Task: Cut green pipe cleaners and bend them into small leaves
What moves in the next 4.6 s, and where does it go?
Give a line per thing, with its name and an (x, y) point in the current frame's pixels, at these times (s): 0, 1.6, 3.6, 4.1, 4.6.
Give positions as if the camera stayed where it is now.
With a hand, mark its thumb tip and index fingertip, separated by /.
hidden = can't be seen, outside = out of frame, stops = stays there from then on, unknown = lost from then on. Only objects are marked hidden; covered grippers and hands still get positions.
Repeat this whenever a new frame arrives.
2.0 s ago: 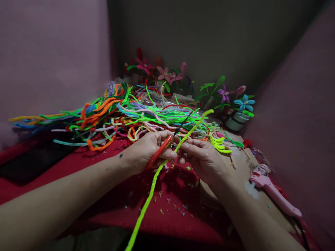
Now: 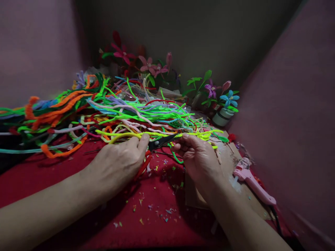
neon yellow-green pipe cleaner: (170, 137) (175, 136) stops
left hand: (134, 153)/(149, 144) (129, 149)/(145, 138) unknown

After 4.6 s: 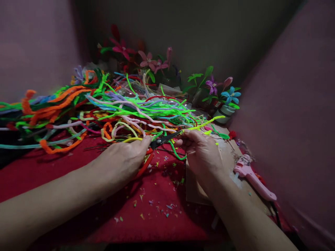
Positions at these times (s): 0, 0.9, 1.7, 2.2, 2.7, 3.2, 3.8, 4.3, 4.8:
red-handled scissors: (154, 144) (146, 135) (145, 139) (144, 136) (144, 134) (139, 121) (151, 140) (152, 141) (153, 143)
neon yellow-green pipe cleaner: (178, 132) (160, 139) (160, 147) (159, 148) (160, 146) (171, 136) (180, 129) stops
left hand: (138, 153)/(149, 141) (158, 156)/(154, 144) (159, 159)/(148, 153) (156, 152)/(153, 149) (154, 153)/(151, 148) (141, 136)/(144, 126) (142, 146)/(148, 138) (139, 147)/(147, 141) (144, 151)/(149, 142)
right hand: (185, 132)/(184, 134) (172, 135)/(171, 137) (166, 140)/(166, 145) (168, 141)/(168, 146) (172, 139)/(172, 140) (179, 133)/(176, 137) (186, 129)/(185, 128) stops

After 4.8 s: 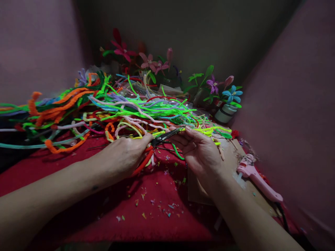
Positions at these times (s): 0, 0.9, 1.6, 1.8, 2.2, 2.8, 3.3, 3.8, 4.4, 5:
red-handled scissors: (154, 143) (153, 143) (148, 135) (145, 133) (149, 140) (147, 140) (145, 136) (146, 142) (147, 152) (147, 152)
neon yellow-green pipe cleaner: (182, 130) (181, 131) (176, 135) (172, 136) (167, 137) (172, 139) (173, 137) (177, 135) (166, 139) (165, 145)
right hand: (186, 129)/(184, 127) (183, 130)/(179, 127) (182, 131)/(181, 134) (180, 129)/(179, 133) (171, 134)/(170, 137) (176, 131)/(176, 133) (176, 132)/(178, 133) (179, 129)/(181, 129) (171, 135)/(170, 138) (166, 144)/(174, 144)

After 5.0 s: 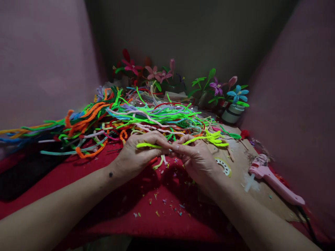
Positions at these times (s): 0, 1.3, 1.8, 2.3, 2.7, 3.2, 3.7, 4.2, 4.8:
red-handled scissors: (154, 159) (154, 159) (161, 152) (161, 146) (161, 142) (163, 139) (162, 140) (163, 140) (160, 147)
neon yellow-green pipe cleaner: (173, 146) (192, 139) (197, 134) (200, 128) (193, 129) (190, 132) (190, 133) (190, 134) (197, 131)
left hand: (168, 150)/(173, 152) (153, 153)/(157, 151) (148, 152)/(159, 146) unknown
right hand: (174, 146)/(181, 146) (181, 139)/(186, 138) (188, 133)/(192, 134) (196, 128)/(199, 129) (194, 129)/(195, 131) (191, 133)/(195, 135) (190, 134)/(194, 134) (189, 133)/(196, 130) (194, 130)/(200, 125)

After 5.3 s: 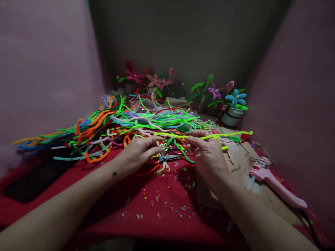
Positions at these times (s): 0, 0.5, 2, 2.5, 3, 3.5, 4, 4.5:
neon yellow-green pipe cleaner: (194, 137) (187, 131) (177, 167) (171, 153) (174, 137) (175, 124) (177, 132) (176, 127)
left hand: (162, 148)/(166, 143) (169, 122)/(174, 125) (124, 121)/(121, 120) (123, 112)/(120, 112) (169, 134)/(170, 136) (181, 126)/(177, 125) (181, 126)/(176, 127) (181, 129)/(180, 134)
right hand: (188, 137)/(195, 134) (194, 128)/(190, 130) (240, 157)/(245, 174) (231, 143)/(232, 157) (228, 123)/(228, 125) (184, 125)/(184, 128) (182, 129)/(182, 135) (174, 148)/(174, 149)

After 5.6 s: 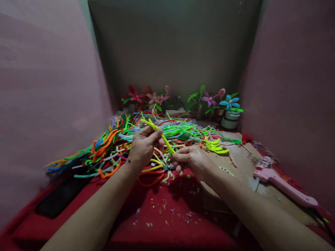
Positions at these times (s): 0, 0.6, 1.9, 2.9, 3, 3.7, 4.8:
neon yellow-green pipe cleaner: (163, 137) (167, 130) (163, 130) (167, 130) (166, 130) (170, 138) (176, 141)
left hand: (165, 131)/(162, 134) (165, 132)/(163, 134) (177, 143)/(175, 147) (179, 146)/(171, 151) (179, 145)/(169, 151) (181, 147)/(174, 148) (175, 149)/(175, 154)
right hand: (171, 156)/(173, 160) (175, 151)/(178, 156) (174, 155)/(175, 154) (173, 154)/(174, 159) (173, 155)/(174, 160) (174, 155)/(176, 157) (177, 156)/(180, 160)

